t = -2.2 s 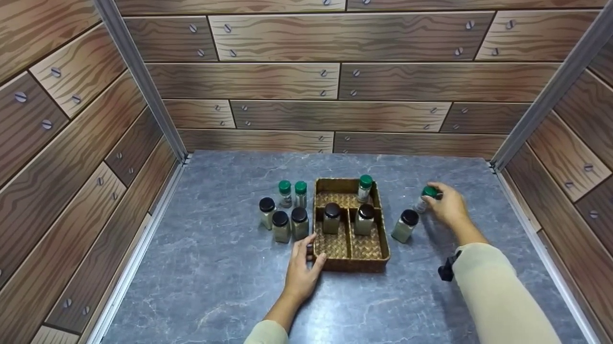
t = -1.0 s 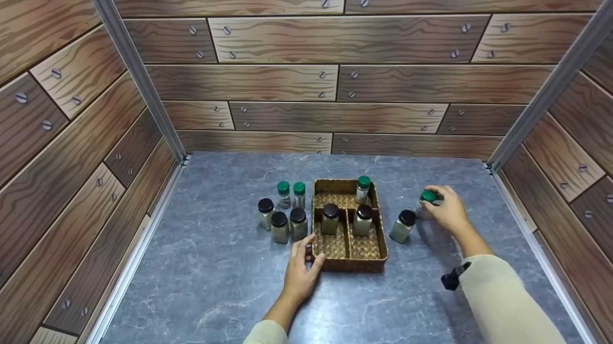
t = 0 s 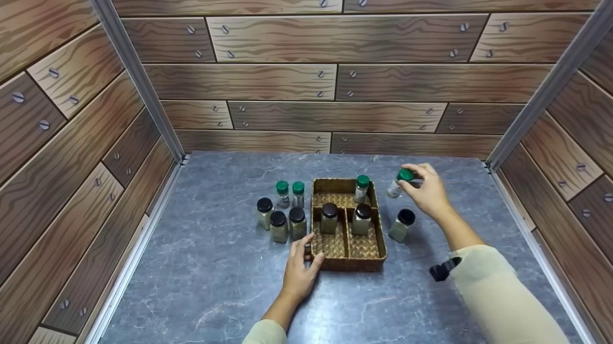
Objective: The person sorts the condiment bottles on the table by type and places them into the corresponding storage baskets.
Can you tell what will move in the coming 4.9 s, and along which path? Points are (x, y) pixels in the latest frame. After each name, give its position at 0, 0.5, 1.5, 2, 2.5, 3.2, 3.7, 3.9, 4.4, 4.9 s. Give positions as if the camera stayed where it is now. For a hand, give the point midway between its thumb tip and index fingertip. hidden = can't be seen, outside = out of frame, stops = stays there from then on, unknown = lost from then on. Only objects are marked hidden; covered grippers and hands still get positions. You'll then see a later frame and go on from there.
green-capped spice shaker: (399, 183) (376, 184) (350, 182) (350, 184) stops
right hand: (406, 179) (382, 180) (355, 178) (356, 179) (354, 182) (353, 184) (353, 184) (353, 183) (359, 180) (376, 178)

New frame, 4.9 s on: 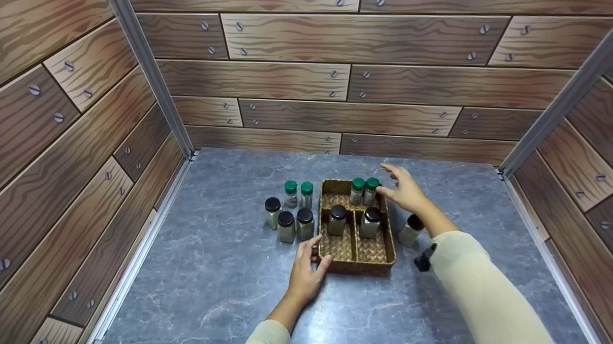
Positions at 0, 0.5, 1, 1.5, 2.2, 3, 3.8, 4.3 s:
black-capped jar of pale green spice: (411, 230) (411, 230) (411, 230) (411, 231) (411, 231) (420, 223) (398, 222) (382, 228)
right hand: (386, 181) (412, 194) (419, 216) (419, 225) (420, 225) (428, 216) (407, 216) (390, 224)

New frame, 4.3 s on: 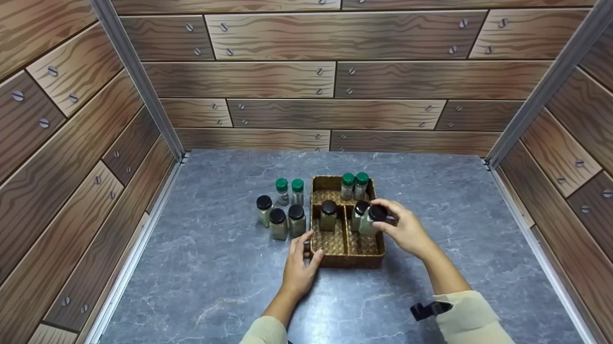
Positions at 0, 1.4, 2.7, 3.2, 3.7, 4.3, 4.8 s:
black-capped jar of pale green spice: (372, 221) (362, 229) stops
left hand: (327, 243) (326, 243) (326, 243) (326, 243) (326, 243) (316, 257) (288, 255)
right hand: (379, 217) (368, 224) (368, 224) (370, 222) (375, 224) (381, 227) (382, 237)

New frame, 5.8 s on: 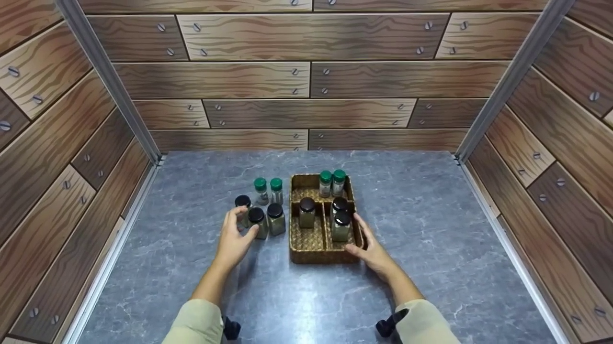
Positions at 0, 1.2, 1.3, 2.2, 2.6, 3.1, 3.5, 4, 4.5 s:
black-capped jar of brownish spice: (258, 223) (258, 224) (257, 224) (257, 231) (255, 233) (266, 232) (284, 225) (297, 224) (301, 229)
left hand: (263, 220) (270, 220) (270, 221) (270, 229) (269, 231) (279, 229) (297, 221) (310, 220) (314, 224)

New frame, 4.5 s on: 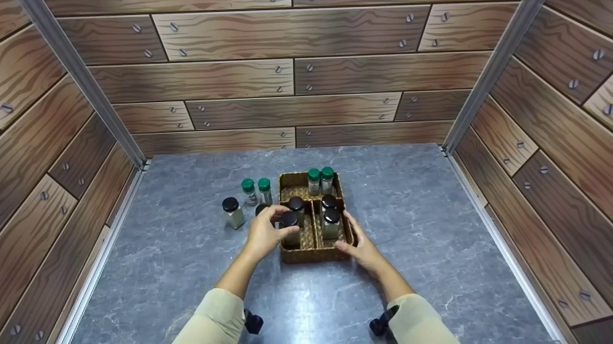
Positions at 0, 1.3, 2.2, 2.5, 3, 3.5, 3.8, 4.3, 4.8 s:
left hand: (303, 223) (309, 222) (309, 222) (309, 222) (309, 222) (305, 222) (302, 229) (288, 234) (265, 225)

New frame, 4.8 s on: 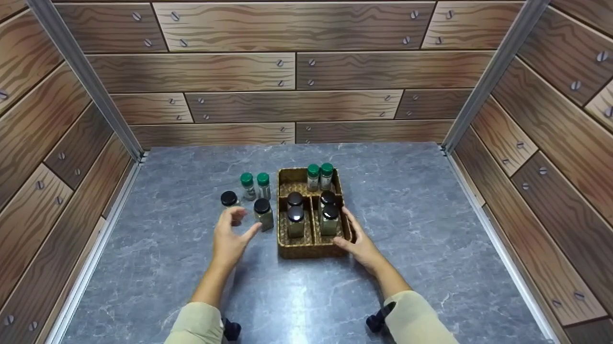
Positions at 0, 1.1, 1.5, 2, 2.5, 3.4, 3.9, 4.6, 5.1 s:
black-capped jar of pale green spice: (231, 205) (232, 206) (232, 206) (232, 207) (232, 210) (239, 211) (262, 210) (303, 214) (322, 221)
left hand: (264, 220) (244, 199) (243, 200) (243, 202) (241, 202) (248, 204) (273, 203) (316, 210) (334, 215)

